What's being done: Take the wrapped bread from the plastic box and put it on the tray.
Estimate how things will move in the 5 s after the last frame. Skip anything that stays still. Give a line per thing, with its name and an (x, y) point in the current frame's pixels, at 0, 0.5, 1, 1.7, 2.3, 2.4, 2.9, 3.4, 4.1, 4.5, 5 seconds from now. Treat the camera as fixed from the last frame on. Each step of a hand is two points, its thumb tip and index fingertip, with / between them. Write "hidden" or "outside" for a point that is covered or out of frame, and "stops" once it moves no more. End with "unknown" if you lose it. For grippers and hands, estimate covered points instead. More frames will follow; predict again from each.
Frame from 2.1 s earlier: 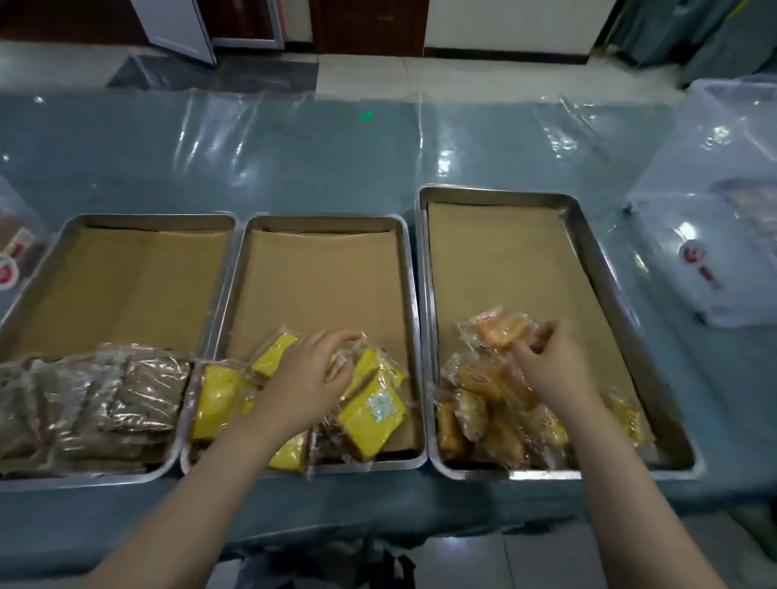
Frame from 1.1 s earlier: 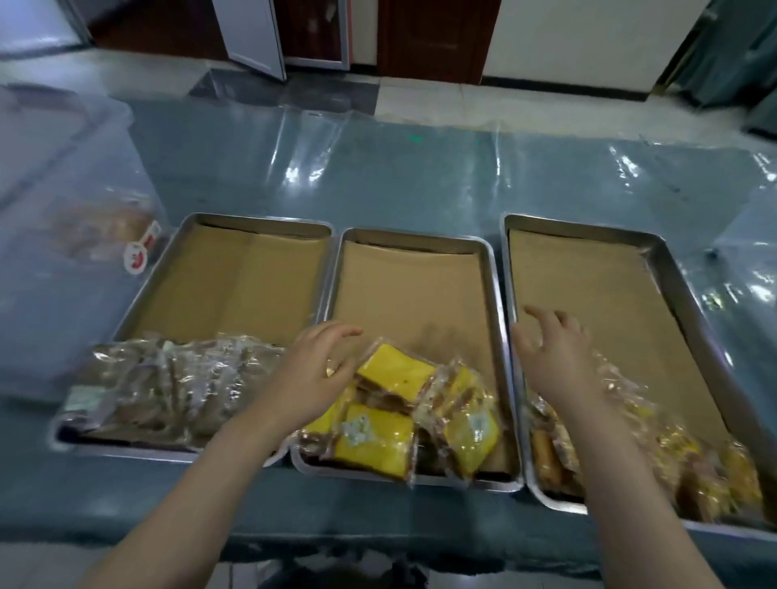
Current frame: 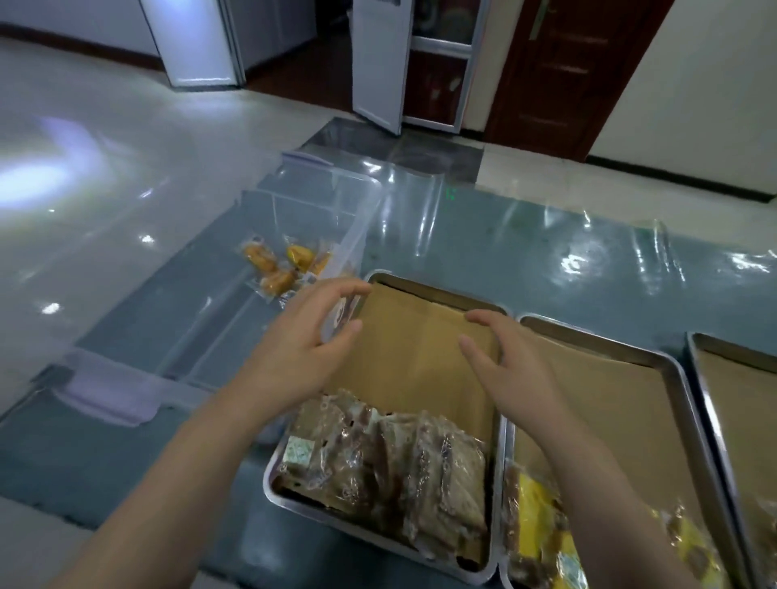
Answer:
bunch of wrapped small breads: (259, 257) (259, 257) (259, 257) (278, 280) (286, 283) (287, 281) (291, 278) (281, 238) (291, 244) (407, 387) (478, 423)
bunch of wrapped small breads: hidden (341, 282) (341, 282) (334, 269) (334, 292) (334, 291) (329, 295) (312, 237) (319, 272) (480, 430) (570, 459)
left hand: (359, 317)/(373, 283) (239, 244)/(256, 224) (252, 248)/(265, 233) (268, 299)/(274, 262) (271, 295)/(284, 269) (271, 296)/(284, 268) (275, 289)/(289, 270) (259, 244)/(272, 232) (253, 265)/(271, 229) (374, 419)/(401, 382) (474, 459)/(483, 414)
right hand: (460, 334)/(462, 311) (312, 248)/(322, 228) (286, 241)/(313, 215) (295, 275)/(324, 259) (316, 268)/(341, 258) (315, 269)/(343, 262) (311, 275)/(318, 280) (312, 225)/(318, 221) (313, 285)/(323, 242) (483, 455)/(510, 400) (577, 474)/(610, 439)

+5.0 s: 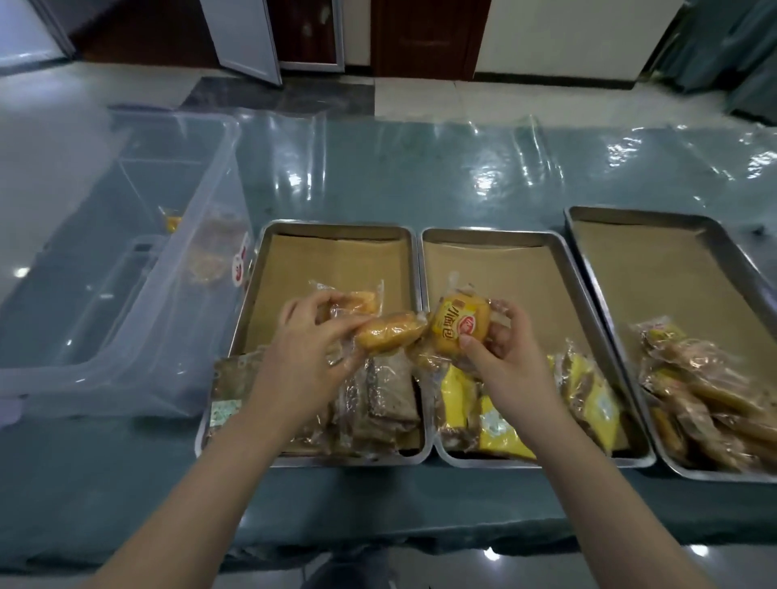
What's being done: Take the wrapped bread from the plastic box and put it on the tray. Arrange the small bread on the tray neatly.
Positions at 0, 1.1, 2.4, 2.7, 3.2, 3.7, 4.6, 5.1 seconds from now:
bunch of wrapped small breads: (379, 325) (646, 328) (659, 366) (659, 366) hidden hidden hidden hidden
bunch of wrapped small breads: (458, 328) (762, 333) outside hidden hidden hidden hidden hidden
left hand: (368, 351)/(372, 312) (685, 347)/(666, 320) (725, 386)/(699, 335) (702, 370)/(672, 325) (517, 314)/(489, 275) (372, 261)/(362, 220) (52, 160)/(65, 128) (132, 228)/(137, 200)
right hand: (462, 336)/(485, 300) (768, 339)/(763, 315) outside (768, 322)/(759, 302) (570, 284)/(571, 261) (434, 248)/(440, 222) (167, 162)/(193, 136) (140, 188)/(154, 153)

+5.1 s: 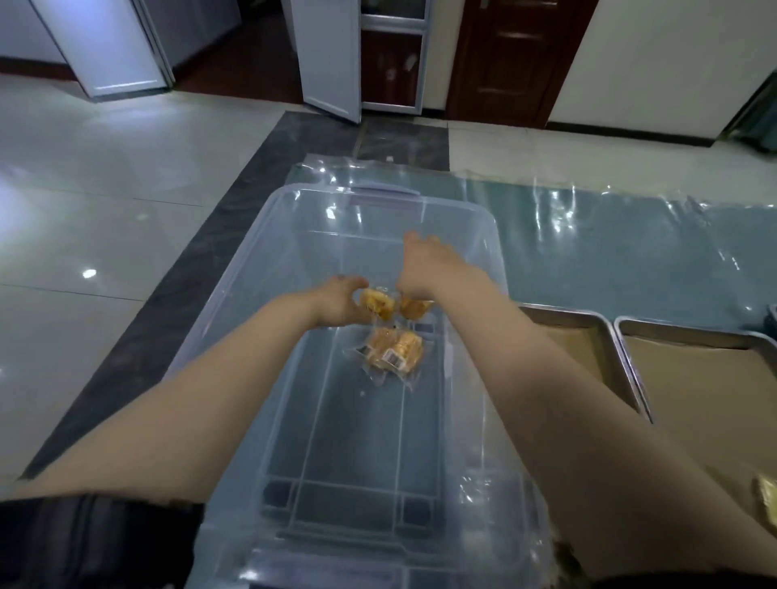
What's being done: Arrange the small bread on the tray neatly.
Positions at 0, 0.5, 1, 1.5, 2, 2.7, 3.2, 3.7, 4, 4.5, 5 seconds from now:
cluster of wrapped small breads: (393, 333) (389, 335) (389, 344) (388, 341) (382, 304) (583, 278) outside outside outside outside outside
left hand: (376, 318)/(366, 281) (377, 342)/(385, 303) (367, 355)/(378, 309) (382, 367)/(382, 309) (367, 325)/(368, 279) (561, 338)/(554, 239) outside outside outside outside outside
right hand: (403, 282)/(408, 241) (411, 352)/(408, 285) (403, 364)/(416, 304) (378, 365)/(405, 308) (362, 325)/(398, 289) (629, 338)/(681, 212) outside outside outside outside outside

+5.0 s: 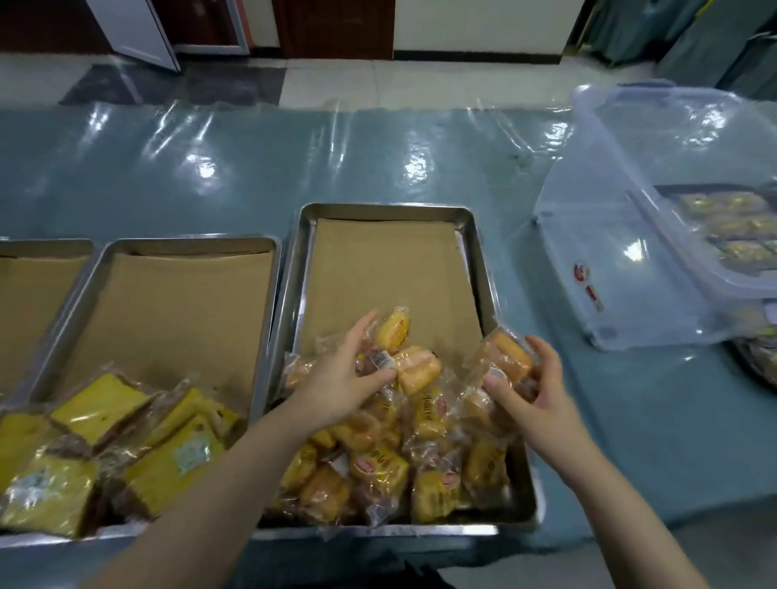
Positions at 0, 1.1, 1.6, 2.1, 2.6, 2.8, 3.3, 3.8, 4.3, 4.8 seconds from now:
small bread in yellow wrapper: hidden (459, 375) (444, 345) (400, 271) (345, 231) (334, 224) stops
small bread in yellow wrapper: hidden (358, 332) (358, 332) (358, 332) (358, 332) (358, 332) (358, 332) (357, 334) (364, 310) (390, 260)
left hand: (396, 371)/(379, 308) (422, 350)/(417, 332) (415, 331)/(418, 340) (348, 298)/(345, 287) (351, 309)/(345, 289) (352, 311)/(345, 290) (344, 302)/(344, 290) (313, 325)/(334, 300) (323, 321)/(333, 291) (326, 329)/(335, 292)
right hand: (485, 380)/(523, 335) (474, 388)/(469, 345) (457, 366)/(449, 350) (407, 295)/(397, 284) (347, 259)/(341, 229) (330, 254)/(327, 223) (339, 254)/(337, 227) (359, 334)/(348, 314) (380, 291)/(370, 276) (392, 284)/(387, 256)

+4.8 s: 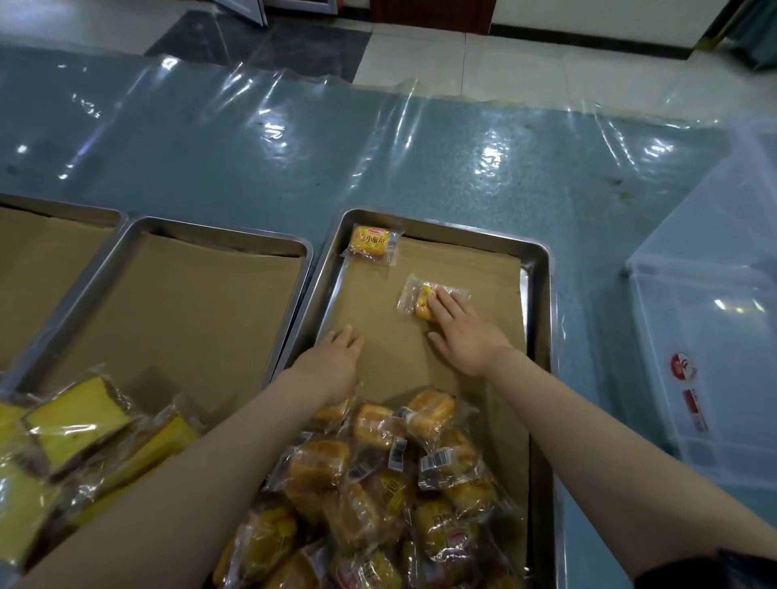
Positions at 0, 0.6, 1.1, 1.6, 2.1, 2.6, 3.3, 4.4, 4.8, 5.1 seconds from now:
small bread in yellow wrapper: (433, 301) (425, 255) (432, 259) stops
small bread in yellow wrapper: (430, 413) (430, 413) (430, 413) (431, 409) (434, 394) (422, 384) (453, 375) (498, 284) (493, 266) (495, 267)
left hand: (341, 369)/(361, 325) (352, 371)/(362, 327) (357, 371)/(366, 329) (415, 441)/(436, 396) (422, 403)/(420, 377) (398, 364)/(406, 377) (379, 367)/(383, 345) (372, 370)/(378, 339) stops
right hand: (430, 330)/(431, 292) (413, 282)/(424, 245) (430, 330)/(428, 301) (477, 418)/(444, 390) (464, 401)/(451, 391) (461, 391)/(463, 403) (490, 384)/(507, 394) (466, 295)/(497, 266) (485, 280)/(496, 254) (473, 304)/(487, 266)

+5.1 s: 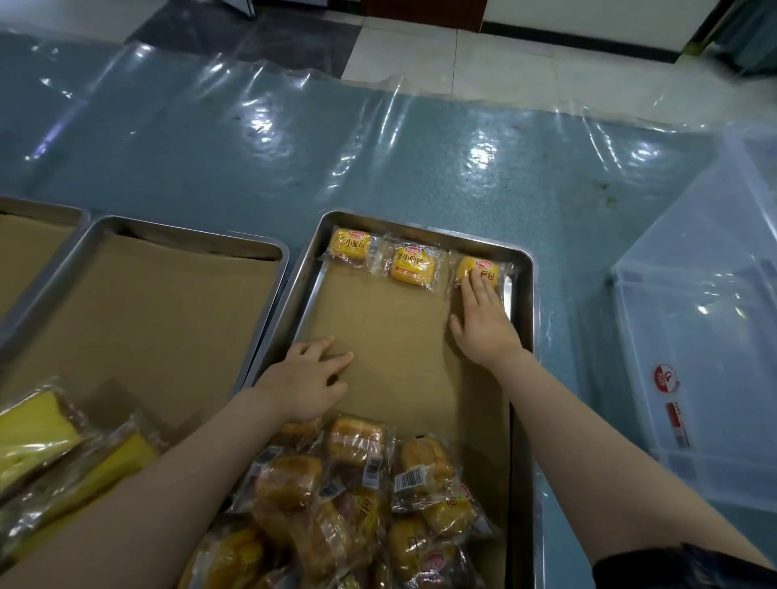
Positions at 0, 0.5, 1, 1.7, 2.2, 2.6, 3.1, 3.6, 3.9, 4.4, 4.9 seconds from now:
small bread in yellow wrapper: (424, 468) (424, 468) (430, 476) (417, 429) (385, 428) (369, 422) (405, 383) (361, 323) (332, 286) stops
left hand: (346, 380)/(354, 349) (336, 379)/(346, 354) (434, 534)/(453, 455) (383, 427)/(405, 417) (362, 388)/(378, 388) (375, 382)/(375, 358) (302, 363)/(309, 329) (289, 352)/(282, 308) (287, 351)/(283, 307) (276, 351)/(292, 323) (278, 354)/(294, 334)
right hand: (455, 311)/(469, 273) (439, 371)/(420, 342) (479, 453)/(454, 432) (446, 453)/(455, 418) (399, 466)/(415, 449) (408, 407)/(412, 411) (431, 403)/(454, 362) (354, 357)/(359, 313) (322, 322)/(327, 279) (325, 344)/(309, 333) (294, 435)/(302, 396)

